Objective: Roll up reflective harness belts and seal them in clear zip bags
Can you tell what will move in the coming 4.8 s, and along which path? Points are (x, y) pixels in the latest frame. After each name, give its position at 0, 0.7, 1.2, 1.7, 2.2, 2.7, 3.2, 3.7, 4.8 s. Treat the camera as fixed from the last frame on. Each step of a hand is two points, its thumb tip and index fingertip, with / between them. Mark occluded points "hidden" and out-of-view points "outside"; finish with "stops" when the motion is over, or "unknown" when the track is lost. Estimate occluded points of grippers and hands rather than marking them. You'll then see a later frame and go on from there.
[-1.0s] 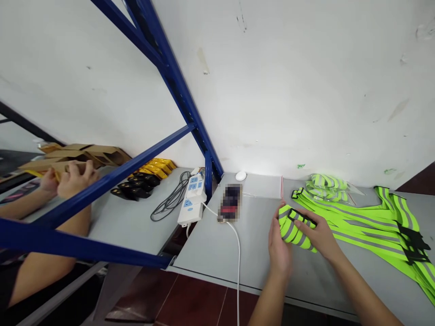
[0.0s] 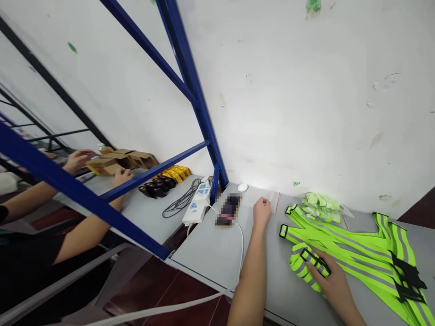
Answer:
rolled neon reflective harness belt: (310, 268) (328, 264) (328, 263) (323, 264) (315, 278) (317, 284) (324, 269) (329, 262) (330, 255)
clear zip bag: (263, 201) (282, 212) (300, 217) (305, 217) (308, 219) (310, 222) (311, 220) (315, 213) (312, 222)
left hand: (266, 202)/(268, 204) (285, 229)/(287, 232) (305, 249)/(309, 249) (305, 241)/(309, 244) (304, 242)/(309, 244) (307, 242)/(311, 243) (309, 247)/(314, 249) (302, 239)/(298, 236) (330, 268)/(333, 255)
right hand: (309, 261)/(310, 253) (326, 257)/(332, 254) (330, 257)/(332, 250) (322, 259)/(324, 251) (313, 275)/(314, 244) (313, 273)/(315, 242) (322, 254)/(330, 244) (328, 253)/(331, 240) (340, 253)/(341, 247)

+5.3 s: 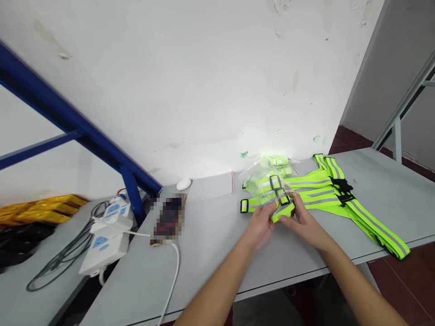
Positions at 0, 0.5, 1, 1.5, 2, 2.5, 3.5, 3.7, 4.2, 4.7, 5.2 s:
rolled neon reflective harness belt: (279, 197) (277, 201) (277, 203) (281, 218) (284, 244) (286, 241) (279, 241) (275, 238) (275, 237) (278, 238) (279, 239)
clear zip bag: (266, 184) (279, 200) (282, 206) (290, 219) (286, 236) (285, 234) (279, 235) (275, 234) (275, 234) (278, 235) (278, 236)
left hand: (277, 201)/(282, 198) (294, 218)/(302, 216) (292, 232)/(294, 247) (257, 202)/(244, 185) (285, 210)/(278, 214) (273, 202)/(270, 206) (273, 208)/(266, 208) (272, 208)/(264, 209) (272, 211)/(266, 210) (274, 212)/(270, 211) (274, 214)/(270, 215)
right hand: (282, 214)/(283, 188) (290, 202)/(297, 202) (313, 191)/(302, 197) (291, 200)/(282, 184) (307, 198)/(300, 189) (305, 202)/(308, 209) (297, 205)/(297, 208) (295, 209)/(296, 211) (293, 214)/(293, 216) (285, 214)/(290, 223) (277, 216)/(278, 221)

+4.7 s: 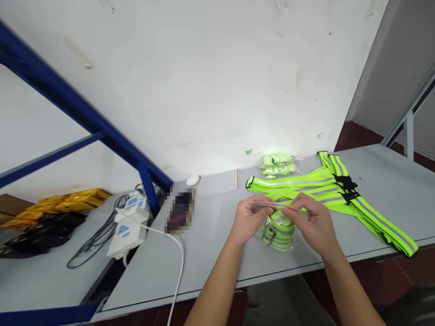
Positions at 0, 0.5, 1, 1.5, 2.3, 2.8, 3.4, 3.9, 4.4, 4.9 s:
rolled neon reflective harness belt: (277, 230) (278, 231) (277, 231) (278, 231) (281, 230) (282, 232) (276, 231) (297, 220) (299, 218) (301, 223)
clear zip bag: (277, 227) (278, 229) (277, 229) (278, 229) (281, 228) (281, 229) (276, 228) (301, 218) (302, 215) (303, 220)
left hand: (274, 206)/(271, 206) (274, 208)/(271, 209) (276, 209)/(274, 209) (275, 209)/(273, 205) (267, 198)/(268, 200) (262, 196)/(264, 199) (268, 201)/(272, 201) (288, 215)/(288, 191) (305, 234)/(296, 202) (299, 238)/(303, 209)
right hand: (284, 208)/(289, 217) (276, 210)/(277, 215) (283, 210)/(284, 214) (288, 211)/(288, 215) (294, 211)/(293, 215) (294, 212)/(293, 215) (289, 213)/(289, 218) (324, 207)/(327, 203) (298, 219)/(295, 198) (301, 233)/(298, 203)

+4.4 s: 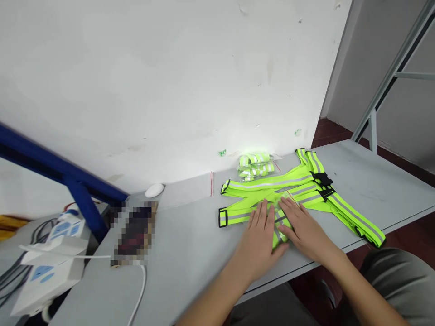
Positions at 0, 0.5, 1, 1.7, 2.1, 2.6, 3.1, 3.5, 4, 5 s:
rolled neon reflective harness belt: (280, 225) (282, 230) (280, 205) (273, 162) (265, 165) (267, 165) (270, 162) stops
clear zip bag: (283, 221) (284, 226) (283, 204) (276, 161) (269, 164) (270, 163) stops
neon reflective harness belt with black buckles: (302, 193) (302, 193) (302, 193) (302, 193) (302, 193) (302, 193) (302, 193) (294, 199) (297, 196) (288, 192)
left hand: (287, 242)/(276, 207) (281, 247)/(283, 215) (250, 220)/(244, 195) (255, 212)/(258, 198) (257, 211)/(257, 197) (262, 213)/(255, 197) (259, 212)/(255, 197) (281, 206)/(276, 194) (311, 178)/(322, 173) (303, 183)/(318, 174)
right hand: (279, 226)/(275, 203) (282, 241)/(278, 209) (307, 197)/(288, 187) (285, 163)/(276, 156) (275, 169)/(269, 153) (260, 170)/(265, 155) (310, 204)/(305, 191) (349, 225)/(351, 212) (341, 208)/(343, 202) (329, 189)/(323, 193)

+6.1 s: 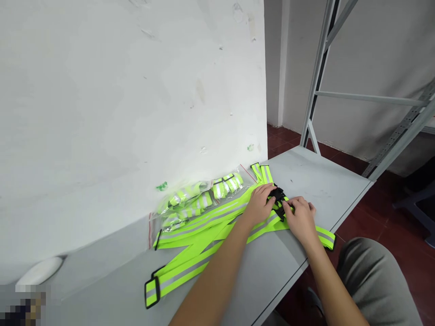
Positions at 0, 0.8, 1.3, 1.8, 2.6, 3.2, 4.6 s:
left hand: (273, 197)/(278, 189) (262, 194)/(269, 195) (265, 193)/(271, 192) (266, 193)/(271, 190) (263, 194)/(267, 182) (267, 194)/(274, 182) (268, 193)/(274, 185)
right hand: (285, 202)/(284, 207) (278, 210)/(282, 207) (277, 208)/(281, 206) (276, 209)/(281, 205) (277, 209)/(282, 202) (278, 207)/(279, 205) (281, 213)/(286, 201)

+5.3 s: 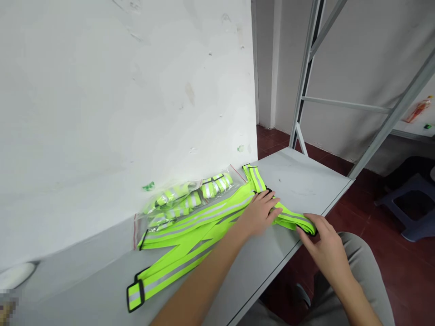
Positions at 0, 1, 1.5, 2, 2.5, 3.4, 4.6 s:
neon reflective harness belt with black buckles: (235, 222) (226, 225) stops
left hand: (278, 209)/(281, 199) (267, 213)/(264, 202) (268, 215)/(273, 212) (270, 217)/(269, 198) (272, 217)/(269, 198) (261, 212)/(262, 201) (260, 207)/(261, 195)
right hand: (300, 228)/(302, 216) (257, 193)/(273, 194) (264, 201)/(269, 194) (251, 170)/(254, 167) (246, 164)/(246, 160) (281, 198)/(277, 207) (271, 218)/(273, 210)

